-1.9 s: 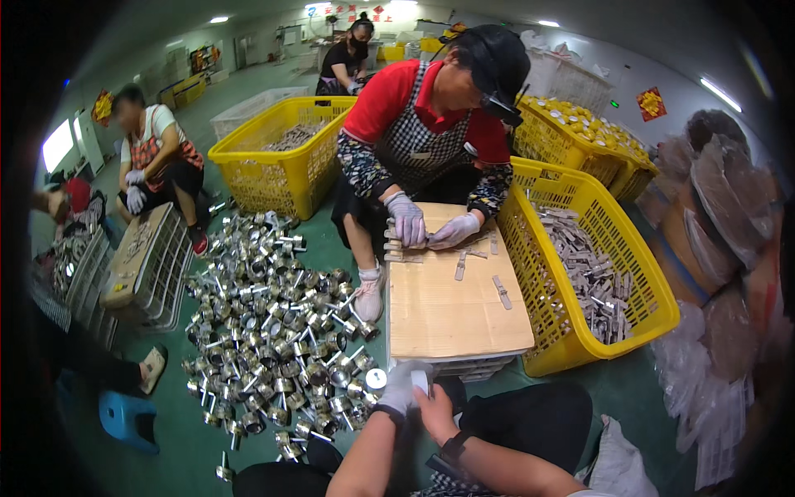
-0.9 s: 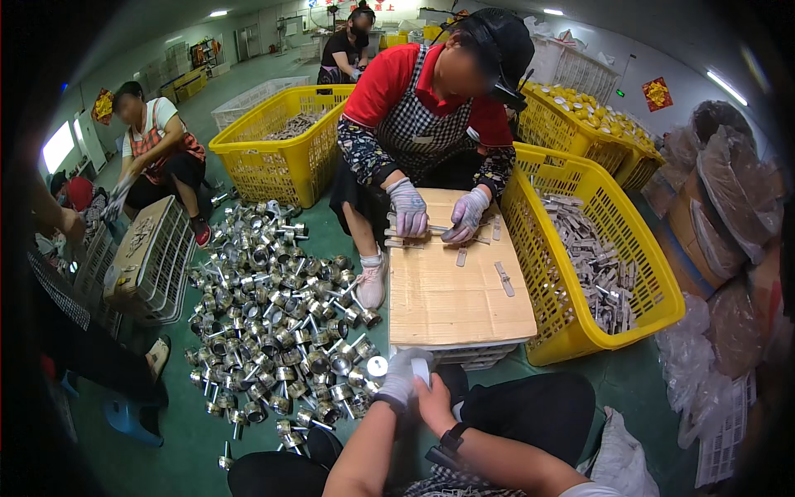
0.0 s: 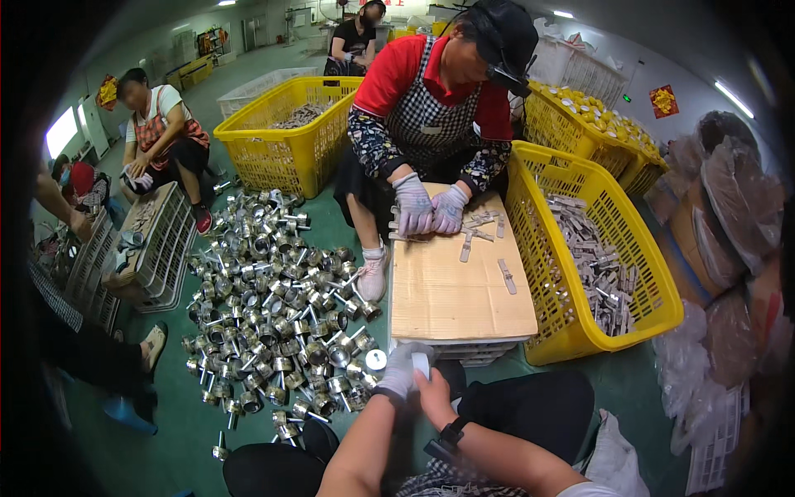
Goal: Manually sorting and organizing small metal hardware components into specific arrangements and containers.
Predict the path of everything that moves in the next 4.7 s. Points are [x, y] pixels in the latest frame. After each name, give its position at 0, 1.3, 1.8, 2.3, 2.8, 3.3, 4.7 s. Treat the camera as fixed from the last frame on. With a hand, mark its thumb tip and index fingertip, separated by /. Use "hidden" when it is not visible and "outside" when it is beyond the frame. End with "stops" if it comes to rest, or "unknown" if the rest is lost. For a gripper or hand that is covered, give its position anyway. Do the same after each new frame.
right hand: [417, 372]/[423, 376] [423, 370]/[421, 381] [423, 370]/[421, 384] [421, 381]/[417, 393] [420, 376]/[417, 384] [419, 378]/[417, 387] [423, 381]/[421, 398]

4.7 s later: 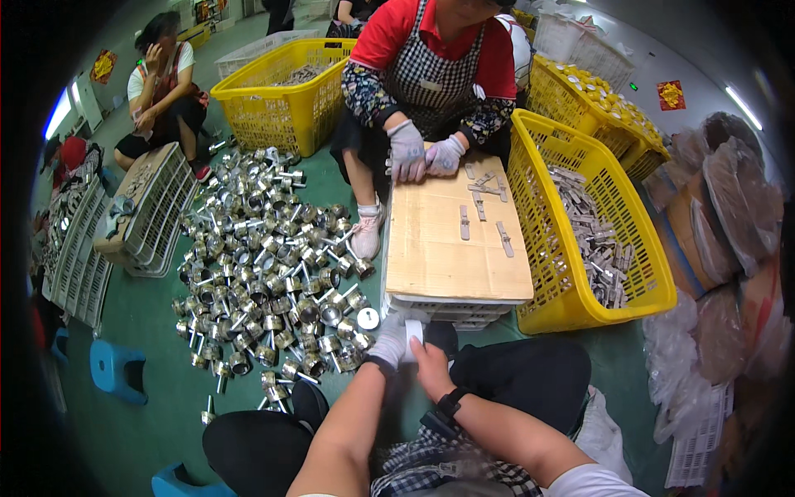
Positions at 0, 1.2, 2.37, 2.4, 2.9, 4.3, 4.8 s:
roll of white tape: [414, 333] [420, 337] [402, 332] [400, 331] [402, 257] [400, 225] [395, 227]
small dark cutting blade: hidden hidden [415, 260] [404, 261] [272, 341] hidden hidden
left hand: [416, 317]/[424, 319] [420, 313]/[428, 313] [404, 310]/[410, 305] [400, 303]/[409, 302] [408, 226]/[419, 229] [405, 197]/[410, 199] [394, 198]/[405, 198]
right hand: [416, 340]/[413, 359] [432, 301]/[436, 299] [407, 282]/[415, 266] [399, 281]/[407, 262] [274, 358]/[284, 329] [252, 367]/[256, 351] [252, 368]/[261, 359]

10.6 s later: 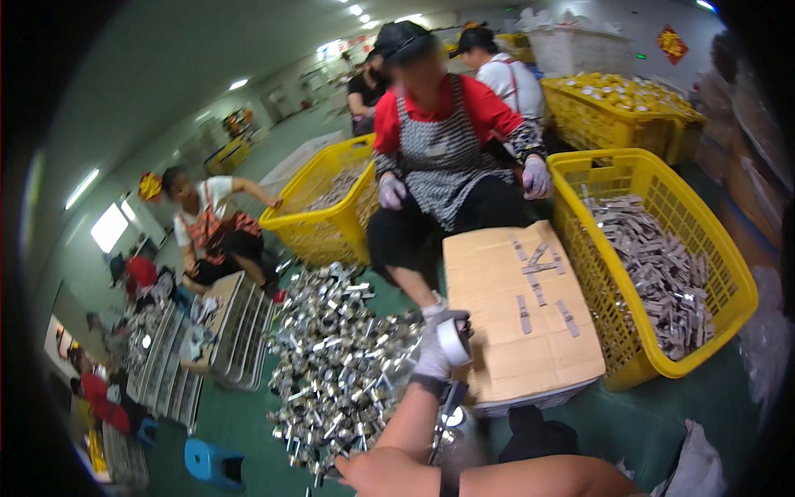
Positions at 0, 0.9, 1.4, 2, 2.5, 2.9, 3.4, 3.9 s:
roll of white tape: [453, 342] [453, 341] [461, 345] [476, 433] [482, 426] [483, 424] [480, 418] [472, 431]
small dark cutting blade: [335, 470] hidden hidden hidden hidden hidden [405, 459] [356, 482]
left hand: [450, 316]/[460, 316] [453, 302]/[456, 302] [460, 321]/[472, 322] [478, 419]/[489, 411] [491, 418]/[494, 405] [493, 414]/[498, 405] [486, 405]/[491, 400] [483, 417]/[487, 414]
right hand: [350, 482]/[352, 475] [457, 351]/[459, 344] [456, 357]/[462, 352] [475, 437]/[471, 441] [480, 422]/[477, 430] [478, 417]/[476, 426] [413, 476]/[421, 458] [372, 492]/[378, 489]

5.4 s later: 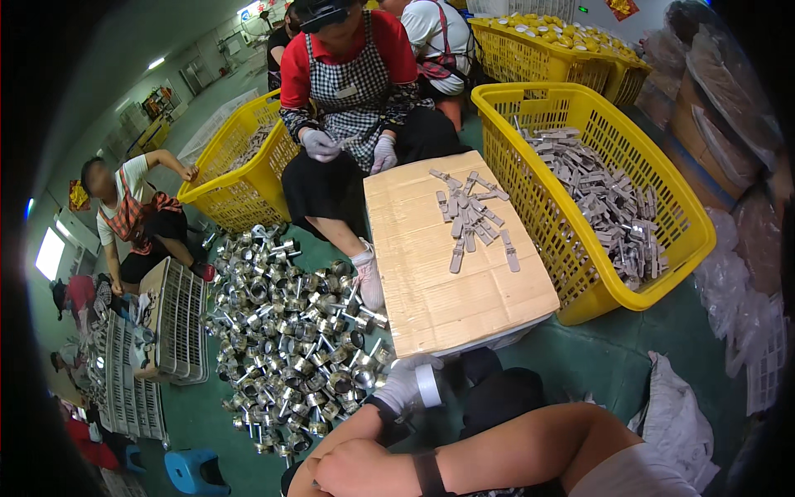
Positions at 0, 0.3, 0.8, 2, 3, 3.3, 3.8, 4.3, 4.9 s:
left hand: [437, 369]/[440, 364] [437, 365]/[438, 363] [435, 373]/[436, 365] [433, 368]/[437, 364] [415, 351]/[420, 348] [412, 328]/[417, 325] [416, 318]/[422, 315] [427, 367]/[432, 364] [432, 367]/[432, 366]
right hand: [332, 488]/[345, 488] [330, 488]/[344, 485] [334, 490]/[348, 486] [343, 490]/[349, 480] [350, 483]/[347, 473] [349, 482]/[340, 466] [348, 483]/[344, 466] [351, 485]/[355, 478] [346, 482]/[352, 476]

